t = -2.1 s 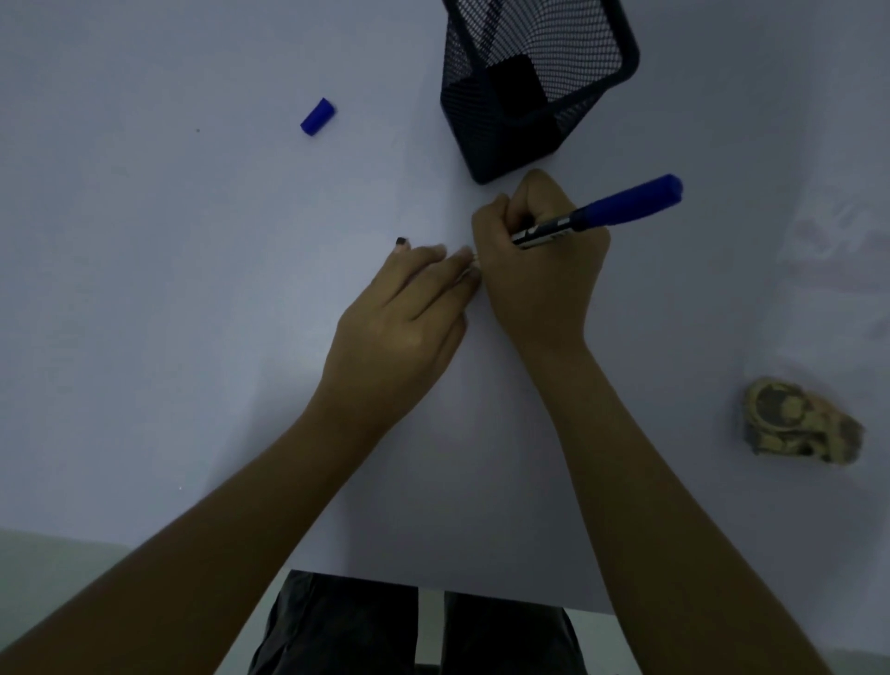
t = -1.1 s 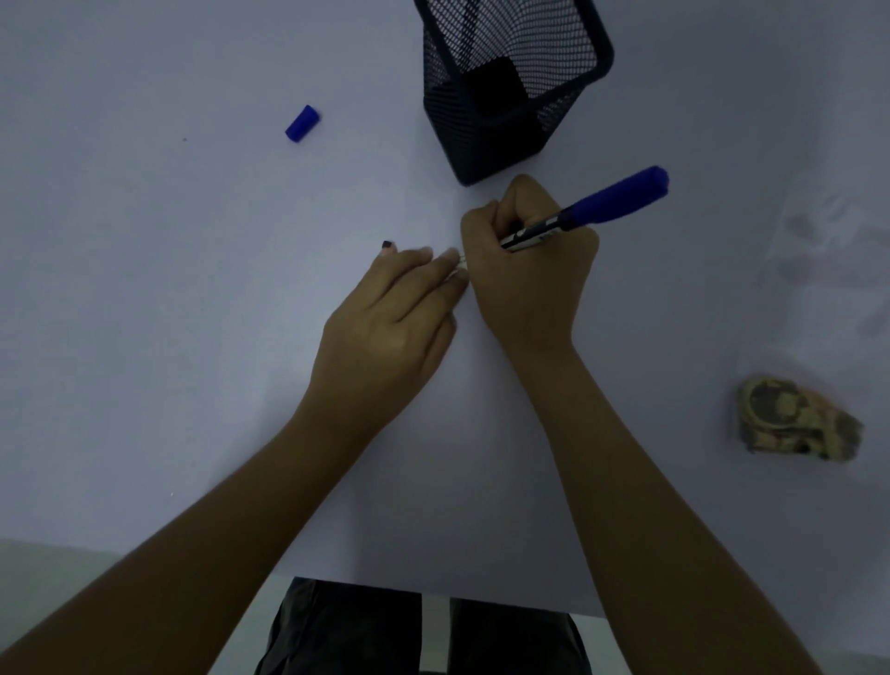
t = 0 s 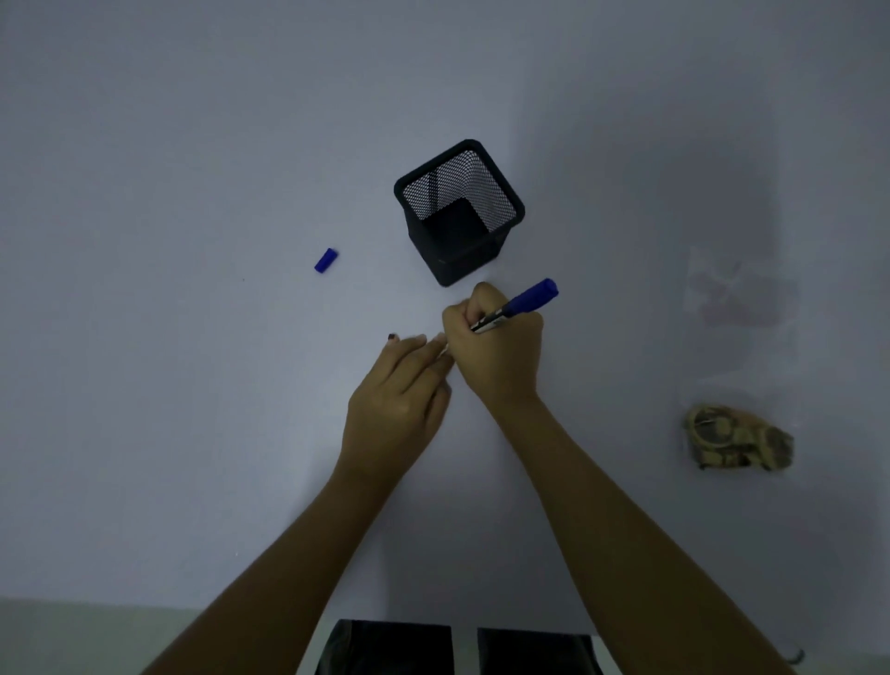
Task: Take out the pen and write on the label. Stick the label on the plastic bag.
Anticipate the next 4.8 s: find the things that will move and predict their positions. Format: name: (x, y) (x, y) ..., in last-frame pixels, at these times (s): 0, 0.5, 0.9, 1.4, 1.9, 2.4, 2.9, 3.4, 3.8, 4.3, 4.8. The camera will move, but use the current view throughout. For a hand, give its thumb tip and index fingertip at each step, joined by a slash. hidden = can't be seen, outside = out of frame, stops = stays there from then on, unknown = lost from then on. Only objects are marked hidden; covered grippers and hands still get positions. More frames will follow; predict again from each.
blue marker pen: (510, 308) (522, 307) (535, 305) (601, 297) (599, 297) (600, 298) (607, 290) (611, 332) (612, 360) (652, 379) hidden
small blue pen cap: (325, 260) (325, 260) (325, 260) (325, 260) (325, 260) (325, 260) (325, 260) (366, 314) (272, 333) (303, 424) hidden
left hand: (443, 373)/(440, 351) (445, 373)/(442, 351) (444, 371)/(443, 349) (442, 372)/(439, 348) (442, 375)/(438, 353) (443, 377)/(437, 348) (332, 259)/(283, 212) (359, 330)/(361, 293) (264, 353)/(284, 303) (290, 434)/(352, 381) unknown
right hand: (463, 305)/(473, 327) (471, 303)/(480, 322) (487, 297)/(493, 319) (518, 289)/(533, 313) (514, 292)/(531, 317) (515, 293)/(532, 319) (521, 283)/(540, 311) (506, 307)/(496, 309) (368, 366)/(354, 356) (450, 381)/(381, 423) unknown

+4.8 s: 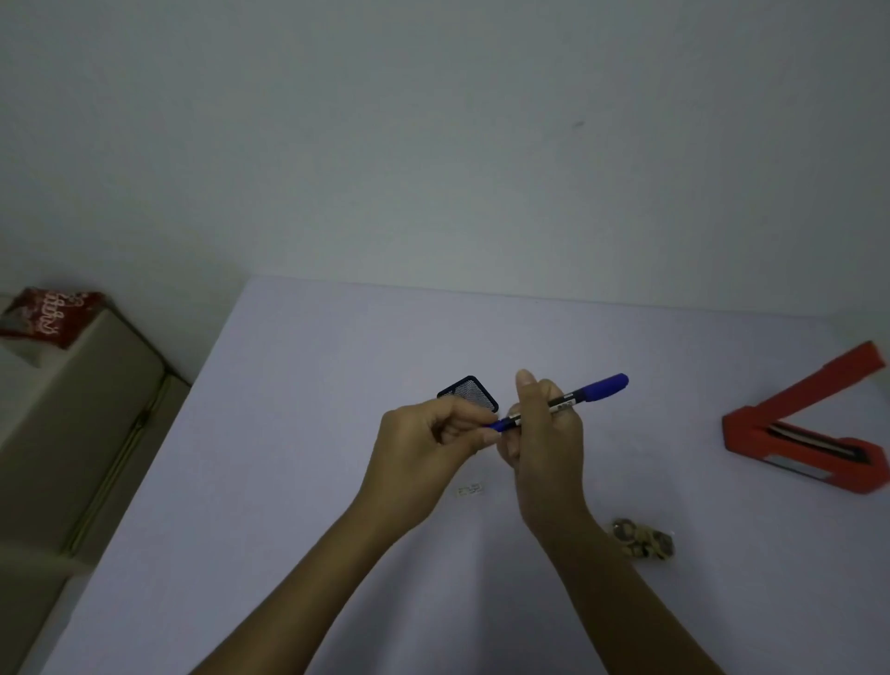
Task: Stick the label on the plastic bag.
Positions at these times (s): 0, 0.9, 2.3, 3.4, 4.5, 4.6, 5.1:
blue marker pen: (563, 401) (495, 398) (484, 408) stops
small white sticker label: (467, 490) (467, 490) (476, 476) (460, 476) (474, 473) (477, 472) (518, 491)
white label backing paper: hidden hidden hidden hidden hidden (459, 464) (431, 531)
left hand: (491, 435)/(495, 422) (437, 451)/(430, 436) (464, 473)/(467, 476) (456, 476)/(456, 460) (461, 465)/(465, 466) (454, 462)/(457, 463) (415, 522)/(421, 518)
right hand: (523, 374)/(531, 415) (488, 398)/(487, 396) (496, 498)/(491, 474) (461, 475)/(451, 476) (480, 472)/(469, 473) (487, 473)/(475, 468) (532, 495)/(520, 496)

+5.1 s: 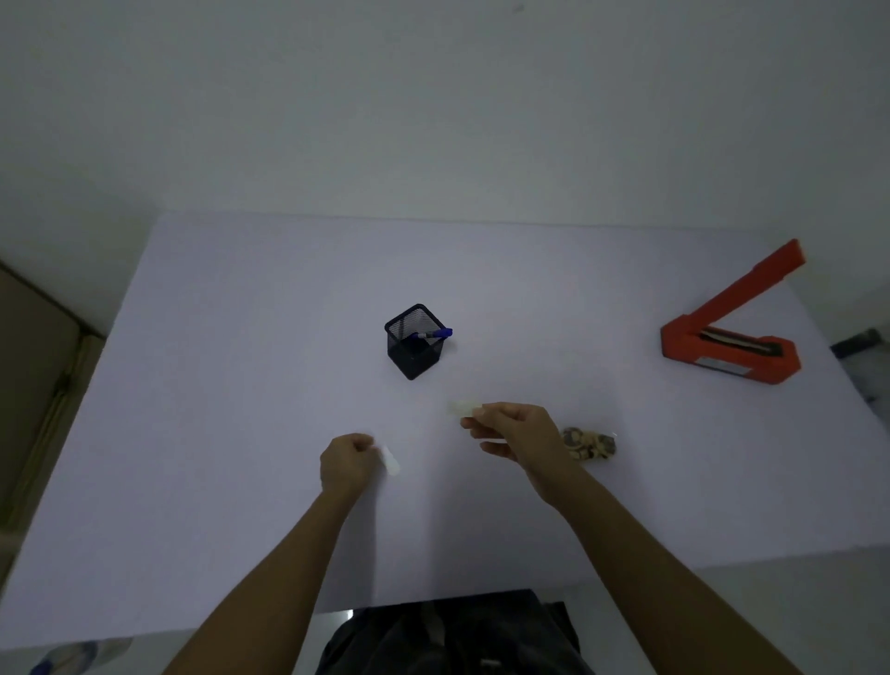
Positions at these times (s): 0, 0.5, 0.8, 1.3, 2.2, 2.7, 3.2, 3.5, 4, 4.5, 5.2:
small white sticker label: (466, 409) (532, 409) (586, 387) (593, 381) (577, 386) stops
left hand: (370, 453)/(376, 448) (519, 413)/(528, 402) (578, 387)/(575, 385) (579, 375)/(585, 379) (565, 384)/(563, 389) (566, 386)/(563, 392) (567, 388)/(563, 392) (565, 388)/(558, 383) (567, 377)/(558, 384) (576, 388)/(553, 387) (570, 383)/(553, 386)
right hand: (480, 411)/(469, 413) (536, 402)/(522, 409) (599, 389)/(582, 403) (603, 385)/(598, 385) (585, 383)/(586, 382) (584, 386)/(586, 386) (584, 387)/(585, 387) (586, 384)/(588, 381) (589, 389)/(591, 385) stops

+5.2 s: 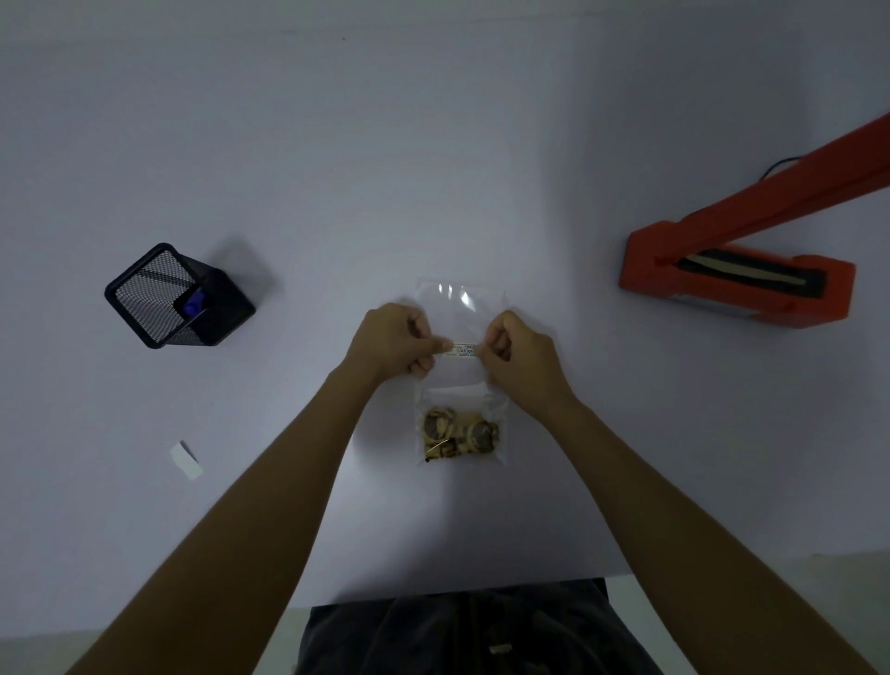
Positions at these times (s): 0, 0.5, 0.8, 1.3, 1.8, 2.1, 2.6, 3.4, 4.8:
small white sticker label: (462, 349) (459, 351) (461, 350) (437, 278) (408, 178) stops
clear plastic bag of dried slices: (462, 377) (462, 377) (461, 375) (440, 305) (410, 205) stops
red heat sealer: (738, 278) (738, 278) (738, 278) (738, 278) (738, 278) (738, 278) (738, 278) (738, 278) (750, 258)
left hand: (452, 346)/(427, 350) (451, 351)/(424, 351) (422, 352)/(417, 336) (396, 308)/(397, 274) (364, 208)/(364, 172) (362, 204)/(361, 164) (355, 289)/(362, 267) (410, 333)/(419, 284) (689, 303)/(704, 217)
right hand: (483, 348)/(493, 347) (472, 357)/(491, 352) (502, 354)/(494, 340) (469, 313)/(478, 271) (441, 210)/(448, 166) (440, 205)/(451, 153) (510, 297)/(516, 260) (852, 389)/outside (846, 346)/outside

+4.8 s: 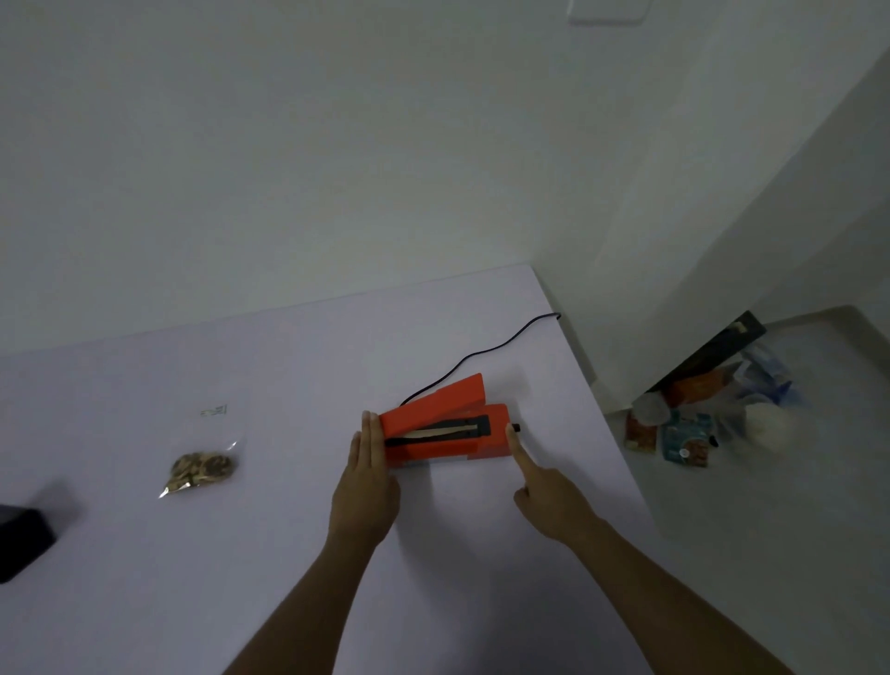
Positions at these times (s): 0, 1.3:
red heat sealer: (445, 433) (381, 355)
left hand: (388, 476)/(370, 415) (315, 406)/(314, 341)
right hand: (522, 489)/(513, 423) (446, 391)/(436, 333)

